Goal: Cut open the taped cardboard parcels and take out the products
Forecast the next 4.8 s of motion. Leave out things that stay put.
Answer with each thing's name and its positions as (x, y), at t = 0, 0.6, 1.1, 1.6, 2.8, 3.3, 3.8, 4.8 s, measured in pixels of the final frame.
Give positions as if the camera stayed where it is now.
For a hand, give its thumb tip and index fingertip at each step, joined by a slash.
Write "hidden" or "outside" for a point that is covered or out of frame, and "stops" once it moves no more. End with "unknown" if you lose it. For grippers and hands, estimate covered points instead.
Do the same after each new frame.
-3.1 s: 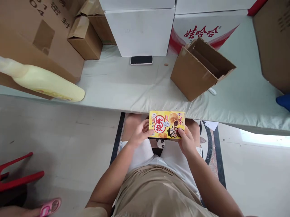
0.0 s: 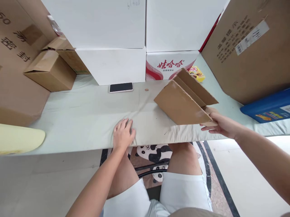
open empty cardboard box: (185, 101) (223, 89) (205, 69) (198, 67) stops
narrow taped cardboard parcel: (51, 72) (51, 72) (51, 72) (51, 72) hidden (56, 93) (114, 103) (137, 106)
right hand: (204, 114)/(201, 114) (240, 99)/(242, 96) (217, 74)/(213, 74) (155, 113)/(153, 112) (138, 129)/(137, 125) (137, 130)/(138, 126) (137, 129)/(138, 125) (189, 110)/(190, 110)

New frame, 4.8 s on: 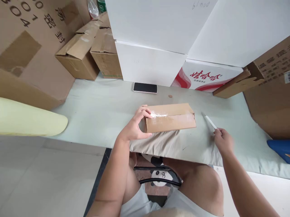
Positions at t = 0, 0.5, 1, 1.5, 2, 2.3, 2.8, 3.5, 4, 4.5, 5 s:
narrow taped cardboard parcel: (170, 118) (183, 122) (182, 125) stops
white utility knife: (211, 124) (232, 124) (194, 125) (216, 125) (236, 124) (240, 125) (240, 130) (233, 121) (233, 123) stops
left hand: (150, 133)/(150, 120) (161, 126)/(159, 121) (162, 130)/(161, 121) (163, 129)/(160, 121) (160, 128)/(158, 119) (160, 128)/(157, 119) (160, 128)/(157, 120) (160, 128)/(158, 121) (160, 127)/(158, 121) (158, 127)/(158, 121) (157, 126)/(158, 122)
right hand: (215, 130)/(215, 130) (266, 127)/(247, 129) (198, 122)/(194, 122) (216, 122)/(214, 123) (243, 123)/(244, 125) (249, 124)/(246, 125) (264, 129)/(252, 131) (266, 115)/(248, 116) (261, 118)/(246, 119) (256, 118)/(243, 121) (256, 116)/(238, 117)

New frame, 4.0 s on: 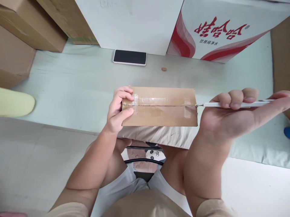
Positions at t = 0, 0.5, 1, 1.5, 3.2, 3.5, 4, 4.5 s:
narrow taped cardboard parcel: (159, 107) (159, 106) (157, 107) (157, 106) (151, 109) (143, 122) (138, 118) (137, 115)
white utility knife: (242, 104) (246, 104) (246, 103) (250, 105) hidden (202, 113) stops
yellow WATER product box: hidden hidden hidden hidden (151, 121) (151, 121) (142, 119) (164, 128)
left hand: (132, 110)/(131, 102) (131, 110)/(132, 102) (130, 109)/(131, 103) (130, 109)/(130, 103) (78, 103)/(104, 113) (126, 106)/(124, 115) (149, 110)/(143, 109) (160, 118)/(147, 109)
right hand: outside/(267, 98) outside/(261, 101) outside/(255, 94) outside/(273, 95) (217, 120)/(187, 122) (177, 145)/(164, 141) (141, 142)/(170, 118) (141, 140)/(168, 116)

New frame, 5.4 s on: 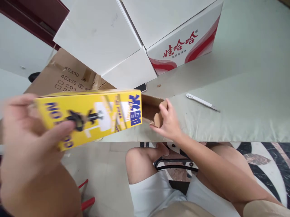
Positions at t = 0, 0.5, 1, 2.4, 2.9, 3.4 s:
narrow taped cardboard parcel: (150, 110) (166, 84) stops
yellow WATER product box: (149, 152) (152, 170) (152, 182) outside (244, 43) (221, 36)
right hand: (149, 124)/(156, 105) (167, 104)/(185, 78) (160, 200)/(163, 156) (286, 150)/(273, 121) (247, 34)/(253, 37) (227, 26)/(227, 25)

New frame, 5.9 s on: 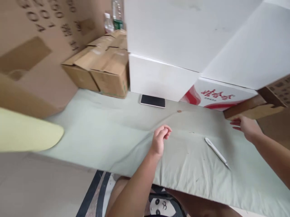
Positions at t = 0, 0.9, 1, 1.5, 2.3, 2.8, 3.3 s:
white utility knife: (217, 153) (217, 153) (217, 153) (234, 156) (279, 166) (284, 188) (263, 187)
larger taped cardboard parcel: (111, 72) (114, 78) (114, 80) (175, 139) (195, 145) (209, 159) (210, 157)
left hand: (167, 129)/(169, 133) (136, 126)/(139, 128) (130, 125)/(130, 126) (131, 132)/(132, 120) (172, 140)/(170, 119) (188, 157)/(181, 134) (186, 155)/(180, 133)

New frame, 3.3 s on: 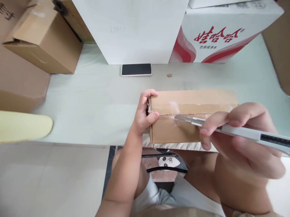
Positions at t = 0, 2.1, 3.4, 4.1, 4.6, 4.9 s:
white utility knife: (236, 131) (289, 123) hidden (272, 104) hidden hidden
larger taped cardboard parcel: (191, 115) (197, 116) (199, 112) (207, 120) (235, 123) (222, 129)
left hand: (158, 117)/(156, 95) (154, 110)/(153, 93) (157, 81)/(144, 93) (173, 126)/(171, 117) (180, 135)/(158, 122) (182, 157)/(159, 123)
right hand: (236, 139)/(235, 132) outside (234, 103)/(230, 103) (249, 136)/(208, 116) outside/(240, 124) outside/(289, 140)

